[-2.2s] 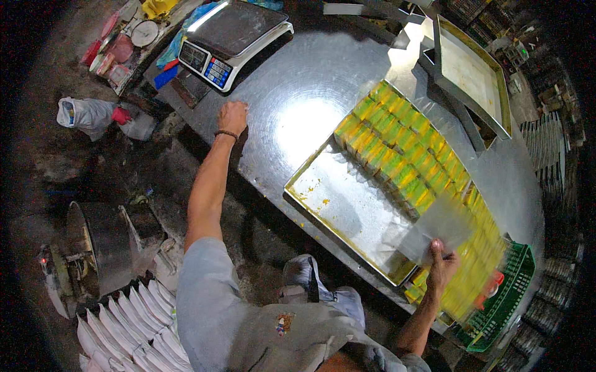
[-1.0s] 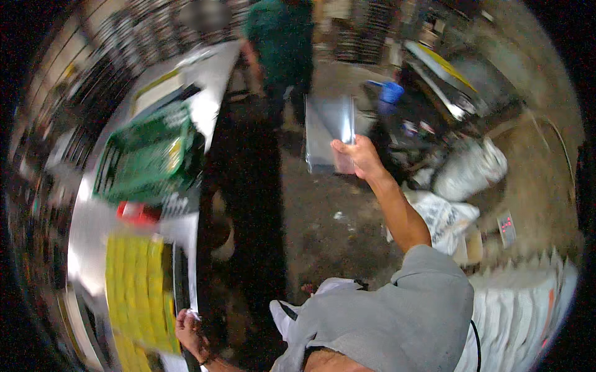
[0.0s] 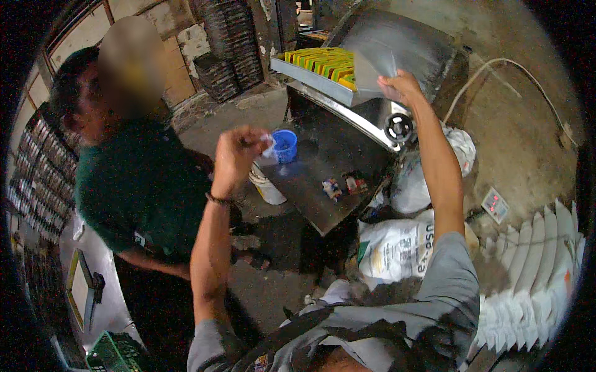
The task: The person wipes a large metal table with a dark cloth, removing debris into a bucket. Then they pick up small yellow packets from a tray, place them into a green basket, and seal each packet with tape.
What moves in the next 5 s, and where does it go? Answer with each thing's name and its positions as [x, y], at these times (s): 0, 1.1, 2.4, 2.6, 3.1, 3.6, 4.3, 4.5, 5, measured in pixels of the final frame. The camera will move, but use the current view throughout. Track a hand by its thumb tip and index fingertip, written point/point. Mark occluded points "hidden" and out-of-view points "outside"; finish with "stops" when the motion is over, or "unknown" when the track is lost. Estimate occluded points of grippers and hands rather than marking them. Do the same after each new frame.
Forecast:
stack of clear plastic bags: [375, 67] [332, 77] hidden hidden hidden hidden hidden hidden hidden
small crumpled white scrap: [266, 146] [324, 70] hidden hidden hidden hidden hidden hidden hidden
left hand: [265, 142]/[264, 137] [323, 69]/[325, 65] outside outside outside unknown
right hand: [379, 77]/[381, 74] [362, 67]/[361, 61] outside outside unknown

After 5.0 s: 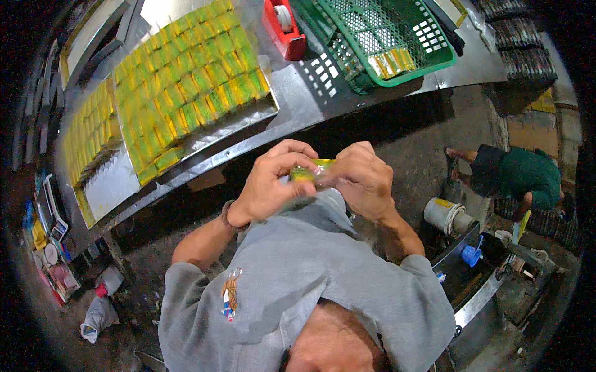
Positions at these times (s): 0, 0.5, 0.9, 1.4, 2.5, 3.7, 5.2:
yellow-green cake packet: [313, 173] [381, 118] [404, 83] [391, 60] [288, 92] [254, 64] [418, 50]
left hand: [314, 180]/[315, 169] [372, 114]/[374, 101] [395, 74]/[396, 66] [384, 64]/[377, 49] [261, 82]/[283, 76] [235, 56]/[253, 54] [392, 21]/[388, 35]
right hand: [328, 181]/[331, 175] [390, 117]/[397, 116] [403, 80]/[402, 72] [387, 71]/[389, 60] [307, 32]/[306, 37] [317, 43]/[312, 48] [413, 53]/[405, 40]

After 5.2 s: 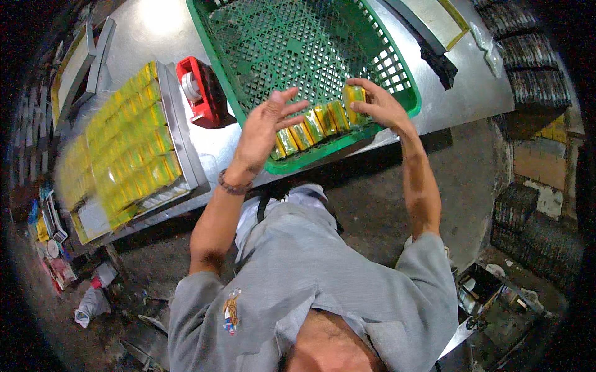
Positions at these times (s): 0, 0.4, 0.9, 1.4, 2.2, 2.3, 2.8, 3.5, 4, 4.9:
yellow-green cake packet: [129, 213] [129, 213] [129, 213] [121, 216] [187, 256] [191, 260] [191, 269] [213, 226] [253, 163] [256, 157]
left hand: [274, 92]/[296, 96] [197, 143]/[229, 132] [165, 221]/[165, 222] [135, 251]/[123, 244] [181, 264]/[176, 239] [185, 270]/[182, 246] [175, 257]/[182, 262] [206, 231]/[202, 221] [241, 154]/[238, 146] [242, 169]/[237, 158]
right hand: [350, 107]/[348, 85] [355, 121]/[342, 98] [222, 155]/[212, 138] [120, 218]/[117, 215] [178, 255]/[182, 213] [188, 261]/[187, 230] [193, 270]/[183, 264] [222, 219]/[229, 224] [258, 153]/[254, 144] [254, 161]/[254, 146]

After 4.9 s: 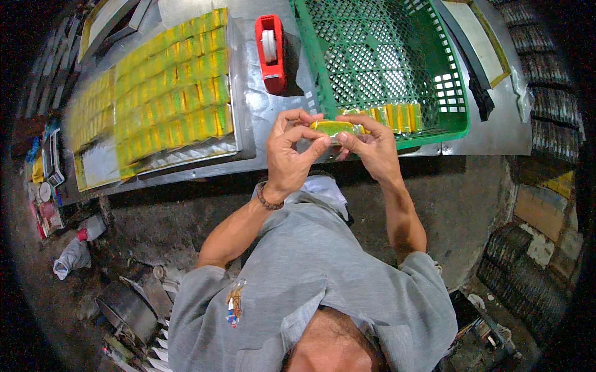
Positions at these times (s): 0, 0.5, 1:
yellow-green cake packet: [335, 133] [216, 163] [181, 170]
left hand: [325, 141]/[322, 128] [204, 148]/[224, 141] [173, 154]/[193, 148]
right hand: [338, 136]/[336, 122] [284, 62]/[293, 64] [283, 71]/[285, 77]

